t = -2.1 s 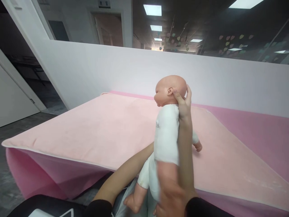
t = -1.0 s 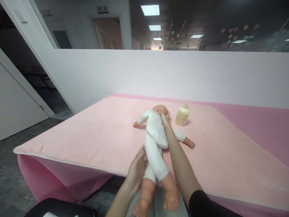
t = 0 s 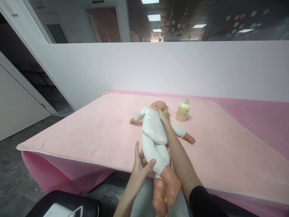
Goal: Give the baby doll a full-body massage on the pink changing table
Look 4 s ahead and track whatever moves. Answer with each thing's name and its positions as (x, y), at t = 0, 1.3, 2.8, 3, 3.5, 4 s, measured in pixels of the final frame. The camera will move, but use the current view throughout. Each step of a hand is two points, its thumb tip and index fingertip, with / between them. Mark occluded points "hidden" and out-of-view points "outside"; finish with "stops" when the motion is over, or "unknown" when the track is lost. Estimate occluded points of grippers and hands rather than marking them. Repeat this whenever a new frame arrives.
right hand: (158, 105)/(168, 106) (157, 117)/(156, 117) (162, 129)/(162, 125) (162, 129)/(161, 128) (162, 126)/(161, 130) (165, 123)/(163, 118)

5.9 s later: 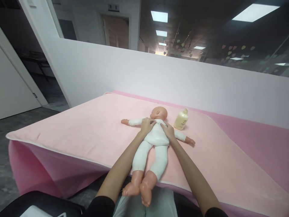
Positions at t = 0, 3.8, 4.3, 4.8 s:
baby doll in white: (157, 134) (167, 140) (164, 139) (162, 141)
left hand: (156, 122)/(156, 122) (159, 123)/(155, 116) (148, 119)/(147, 119) (132, 119)/(128, 119)

